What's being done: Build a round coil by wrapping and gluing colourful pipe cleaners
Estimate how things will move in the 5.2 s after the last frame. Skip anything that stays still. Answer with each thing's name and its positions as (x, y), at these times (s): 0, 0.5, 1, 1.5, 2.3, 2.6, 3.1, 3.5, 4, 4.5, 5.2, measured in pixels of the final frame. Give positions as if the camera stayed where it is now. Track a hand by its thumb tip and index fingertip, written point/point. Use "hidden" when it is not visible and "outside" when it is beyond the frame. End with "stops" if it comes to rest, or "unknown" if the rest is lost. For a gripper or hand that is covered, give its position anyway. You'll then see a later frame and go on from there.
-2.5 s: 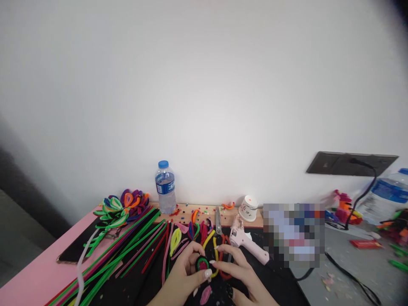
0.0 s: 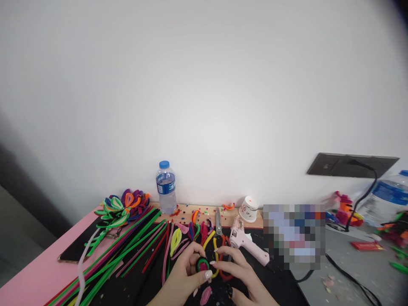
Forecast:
green, red and black pipe cleaner coil: (203, 265) (203, 265) (203, 265) (203, 265) (202, 264) (201, 261) (200, 256) (199, 251) stops
pale pink hot glue gun: (246, 241) (246, 241) (246, 241) (246, 241) (246, 241) (243, 239) (243, 240) (246, 238) (238, 251) stops
left hand: (212, 273)/(204, 261) (212, 274)/(204, 260) (212, 273)/(204, 261) (213, 273)/(204, 261) (213, 270)/(204, 260) (210, 262)/(203, 256) (209, 259)/(204, 251) (205, 252)/(200, 246) (198, 246)/(197, 241) stops
right hand: (236, 291)/(215, 267) (235, 290)/(214, 266) (235, 290)/(215, 266) (237, 291)/(215, 267) (236, 276)/(219, 256) (249, 252)/(243, 234) (251, 249)/(246, 236) (242, 244)/(237, 236) (234, 258)/(233, 263) (232, 260)/(234, 267) (231, 261)/(229, 262)

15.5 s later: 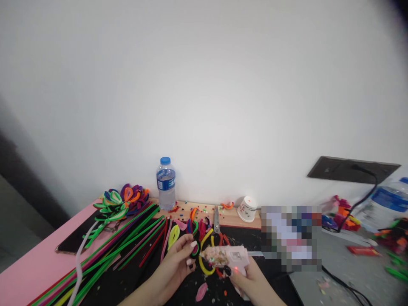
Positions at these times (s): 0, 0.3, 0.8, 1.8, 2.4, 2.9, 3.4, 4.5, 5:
green, red and black pipe cleaner coil: (195, 248) (195, 248) (195, 249) (195, 248) (196, 249) (203, 266) (201, 261) hidden hidden
pale pink hot glue gun: (232, 258) (232, 259) (233, 256) (233, 258) (240, 246) (239, 240) stops
left hand: (196, 243)/(192, 241) (196, 243)/(192, 240) (196, 242)/(193, 240) (196, 241)/(192, 240) (198, 243)/(193, 242) (209, 260)/(203, 253) (200, 255)/(199, 254) outside unknown
right hand: (225, 268)/(223, 259) (225, 269)/(223, 262) (225, 265)/(226, 257) (225, 269)/(222, 258) (234, 254)/(230, 250) (246, 248)/(240, 235) (245, 251)/(241, 231) (181, 242)/(170, 241) (167, 246)/(158, 250)

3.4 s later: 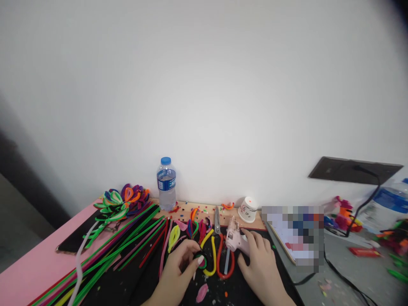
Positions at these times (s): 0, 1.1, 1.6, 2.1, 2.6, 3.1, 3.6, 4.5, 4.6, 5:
red pipe cleaner: (154, 244) (154, 244) (154, 244) (154, 246) (224, 235) (249, 260) (244, 274) (238, 257) stops
left hand: (201, 255)/(200, 254) outside unknown
right hand: (246, 252)/(242, 232) (182, 243)/(171, 241) (168, 246)/(159, 250) (172, 228)/(165, 229) (215, 233)/(223, 232) (231, 245)/(230, 243) (228, 257)/(220, 256) (220, 252)/(220, 260) stops

